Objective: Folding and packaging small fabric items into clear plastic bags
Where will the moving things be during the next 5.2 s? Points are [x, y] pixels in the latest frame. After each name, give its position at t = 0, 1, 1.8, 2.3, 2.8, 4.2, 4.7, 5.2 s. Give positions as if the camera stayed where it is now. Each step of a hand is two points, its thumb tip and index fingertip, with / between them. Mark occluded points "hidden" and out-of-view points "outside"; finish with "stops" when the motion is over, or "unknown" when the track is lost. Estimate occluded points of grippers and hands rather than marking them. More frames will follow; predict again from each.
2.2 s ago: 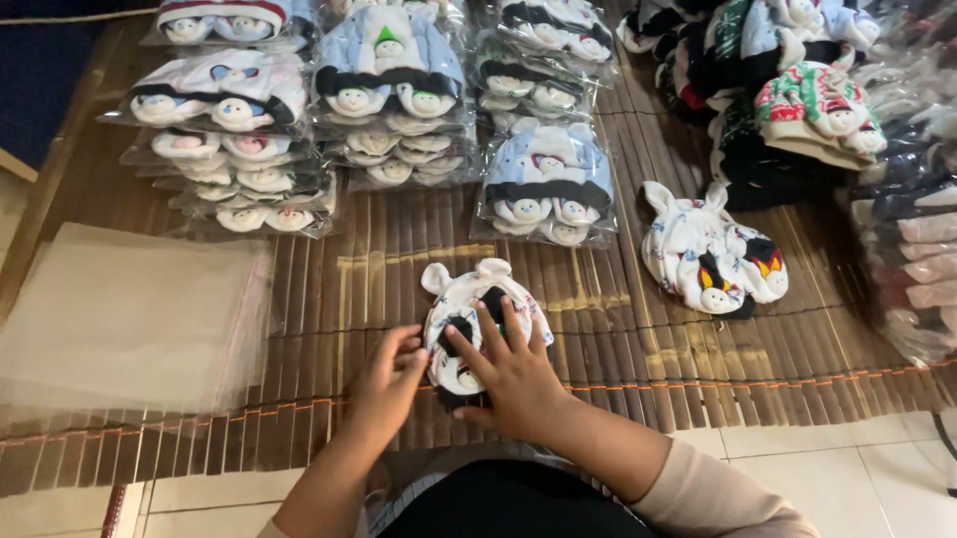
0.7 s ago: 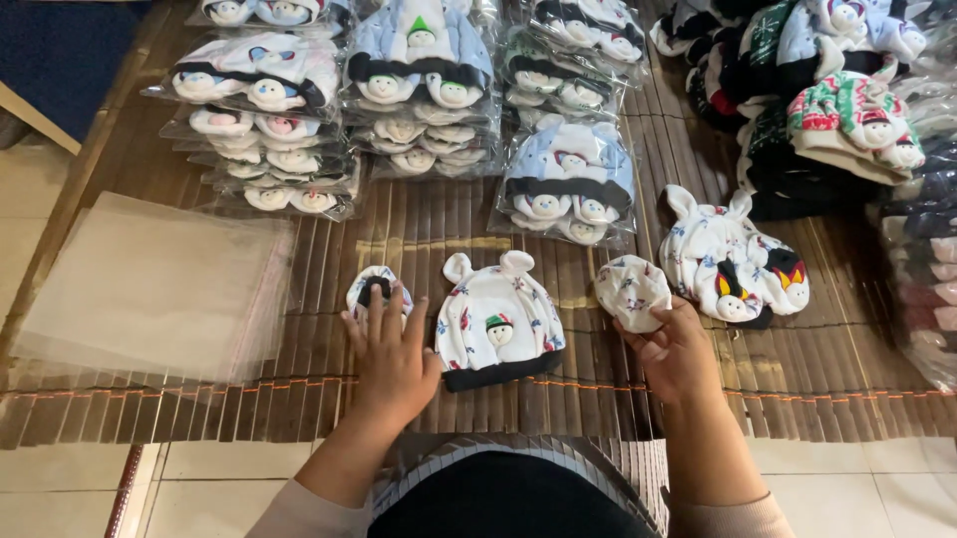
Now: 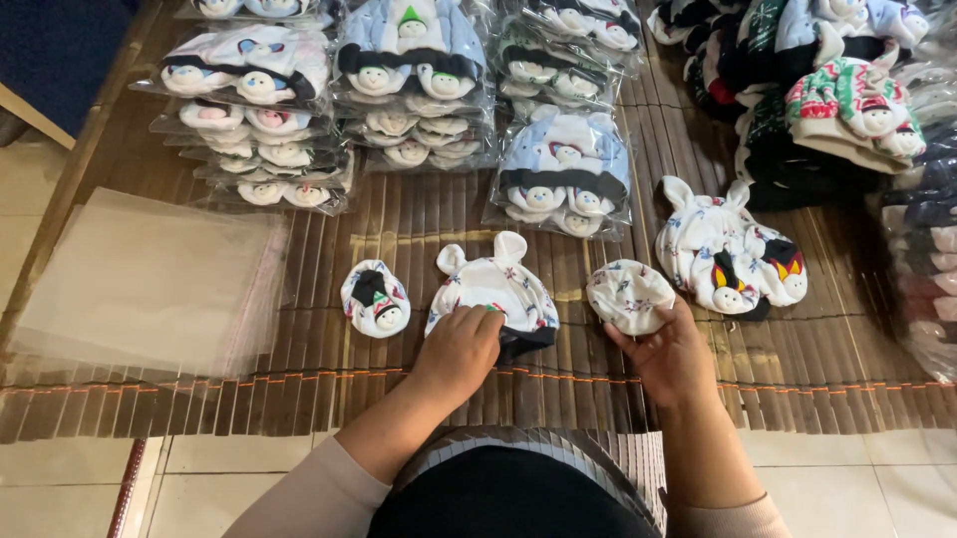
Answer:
white patterned baby hat with ears and black brim: [493, 302] [506, 288] [492, 286] [500, 277] [494, 277] [483, 285] [488, 284] [491, 297]
white baby bootie with snowman face: [375, 299] [375, 299] [364, 291] [428, 273] [490, 313] [483, 345] [480, 346] [487, 360]
white baby bootie with snowman face: [630, 296] [547, 321] [539, 329] hidden hidden hidden [528, 334] [527, 356]
left hand: [491, 328]/[500, 317] [528, 325]/[539, 312] [500, 337]/[500, 321] [491, 327]/[497, 344] [477, 314]/[475, 300] [465, 324]/[469, 314] [462, 318]/[470, 319] [473, 347]/[477, 338]
right hand: [663, 309]/[662, 293] [531, 331]/[524, 314] [394, 343]/[353, 310] [452, 278]/[443, 255] [501, 350]/[485, 324] [504, 349]/[491, 327] [551, 317]/[547, 297] [556, 349]/[547, 328]

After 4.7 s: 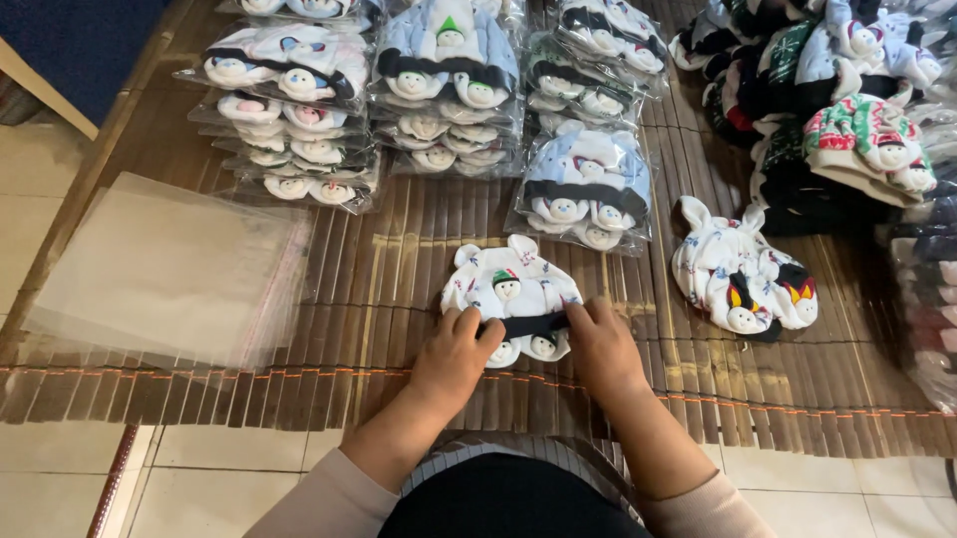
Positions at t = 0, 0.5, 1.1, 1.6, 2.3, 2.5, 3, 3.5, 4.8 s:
white patterned baby hat with ears and black brim: [511, 291] [511, 305] [515, 299] [515, 299] [515, 303] [515, 302] [504, 293] [495, 295] [596, 318]
white baby bootie with snowman face: [546, 344] [542, 366] [544, 363] [544, 363] [541, 363] [543, 359] hidden hidden hidden
left hand: [483, 323]/[492, 325] [491, 353]/[496, 344] [512, 308]/[503, 260] [514, 308]/[498, 253] [492, 321]/[463, 315] [494, 313]/[460, 292] [506, 315]/[492, 290] [498, 333]/[498, 303] [362, 293]/[359, 311]
right hand: [569, 328]/[568, 309] [572, 361]/[564, 339] [519, 304]/[515, 264] [531, 299]/[533, 260] [539, 320]/[577, 304] [537, 318]/[565, 309] [532, 318]/[538, 286] [500, 366]/[504, 299] [627, 333]/[630, 304]

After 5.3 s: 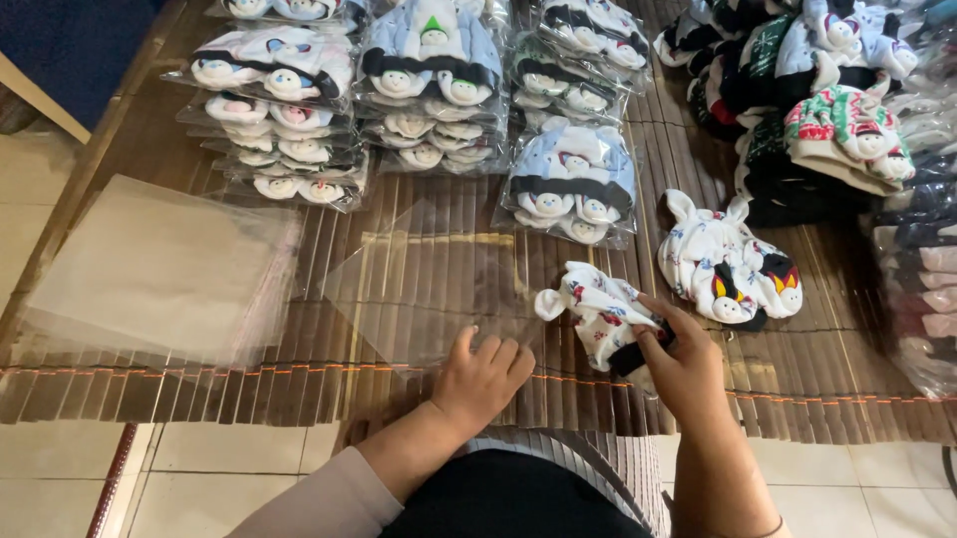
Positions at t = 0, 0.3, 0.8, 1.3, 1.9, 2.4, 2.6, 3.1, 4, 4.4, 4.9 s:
white patterned baby hat with ears and black brim: [606, 315] [606, 318] [596, 316] [595, 317] [543, 354] [533, 354] [524, 337] [542, 311] [499, 296] [481, 300] [469, 296]
clear plastic bag: [426, 287] [428, 285] [429, 271] [434, 267] [433, 264] [431, 263] [428, 263] [433, 267] [461, 277] [455, 288] [444, 284]
left hand: [520, 354]/[521, 354] [495, 368]/[500, 352] [458, 339]/[461, 337] [451, 338]/[459, 325] [455, 331]/[450, 316] [470, 315]/[465, 305] [474, 321]/[472, 309] [476, 331]/[482, 308] [527, 361]/[529, 345] [501, 357]/[499, 332] [504, 367]/[513, 318]
right hand: [636, 334]/[640, 303] [641, 338]/[644, 304] [628, 341]/[630, 306] [628, 342]/[623, 309] [600, 377]/[579, 338] [576, 365]/[561, 334] [561, 344]/[557, 310] [582, 307]/[589, 291] [531, 352]/[546, 341] [505, 386]/[524, 327] [515, 369]/[505, 347]

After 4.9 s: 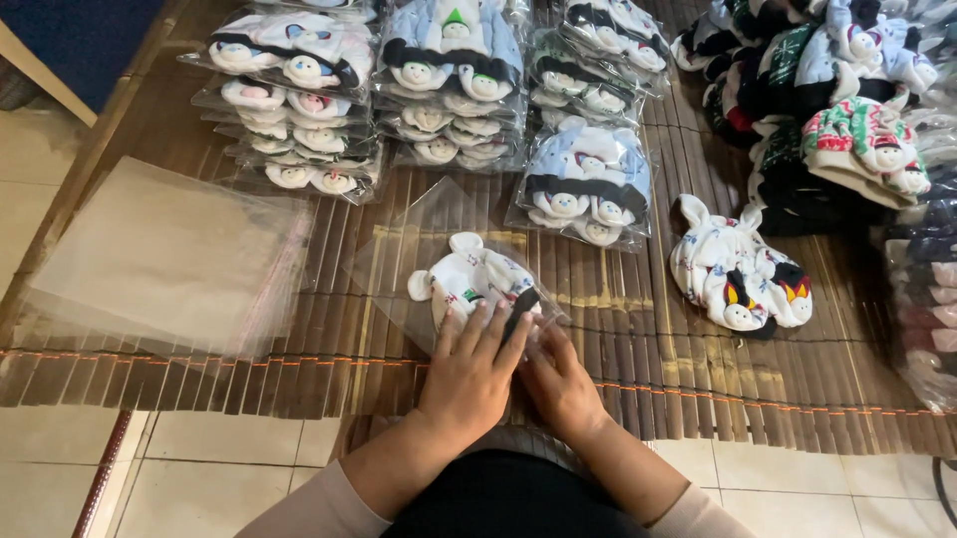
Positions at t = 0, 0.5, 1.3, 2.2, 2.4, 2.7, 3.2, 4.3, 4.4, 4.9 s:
white patterned baby hat with ears and black brim: [481, 290] [468, 287] [450, 287] [481, 307] [497, 308] [506, 312] [518, 297] [489, 277] stops
white baby bootie with snowman face: hidden hidden [485, 338] [481, 309] [483, 301] [475, 310] [488, 267] [475, 332] stops
white baby bootie with snowman face: hidden hidden [507, 297] [522, 307] [537, 307] [543, 308] [549, 267] [511, 326] stops
clear plastic bag: [456, 276] [447, 277] [444, 278] [471, 300] [492, 301] [506, 285] [519, 255] [493, 317] stops
left hand: [513, 363]/[525, 313] [498, 360]/[502, 307] [425, 360]/[466, 311] [444, 313]/[463, 266] [435, 289]/[455, 235] [426, 247]/[456, 199] [464, 231]/[474, 222] [487, 271]/[477, 229] [489, 277]/[479, 231] [490, 281]/[481, 231]
right hand: [523, 365]/[515, 343] [497, 389]/[503, 331] [599, 315]/[584, 285] [543, 305]/[532, 276] [557, 307]/[554, 294] [612, 262]/[596, 265] [616, 215]/[611, 214] [492, 274]/[491, 233] [494, 278]/[494, 237] [495, 280]/[500, 236]

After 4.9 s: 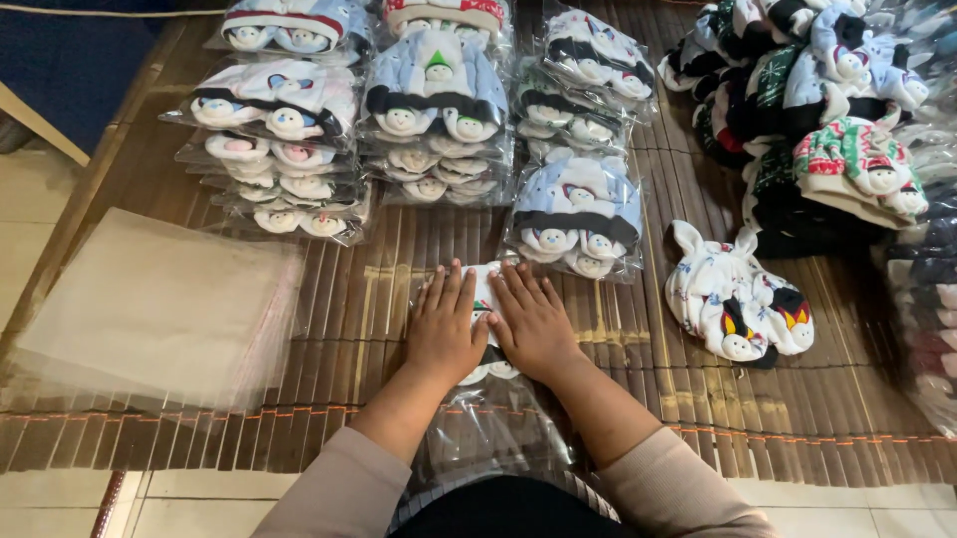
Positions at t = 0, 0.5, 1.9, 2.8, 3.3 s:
white baby bootie with snowman face: [471, 374] [471, 374] [464, 373] [464, 364] [462, 354]
white baby bootie with snowman face: [504, 369] [504, 369] [513, 367] [514, 361] [518, 353]
clear plastic bag: [487, 359] [487, 359] [491, 355] [492, 350] [492, 316]
left hand: [484, 319]/[472, 270] [470, 313]/[454, 268] [432, 388]/[419, 370] [431, 374]/[422, 351] [417, 370]/[418, 344]
right hand: [489, 319]/[491, 274] [509, 306]/[515, 262] [570, 381]/[571, 373] [568, 367]/[563, 361] [570, 365]/[573, 357]

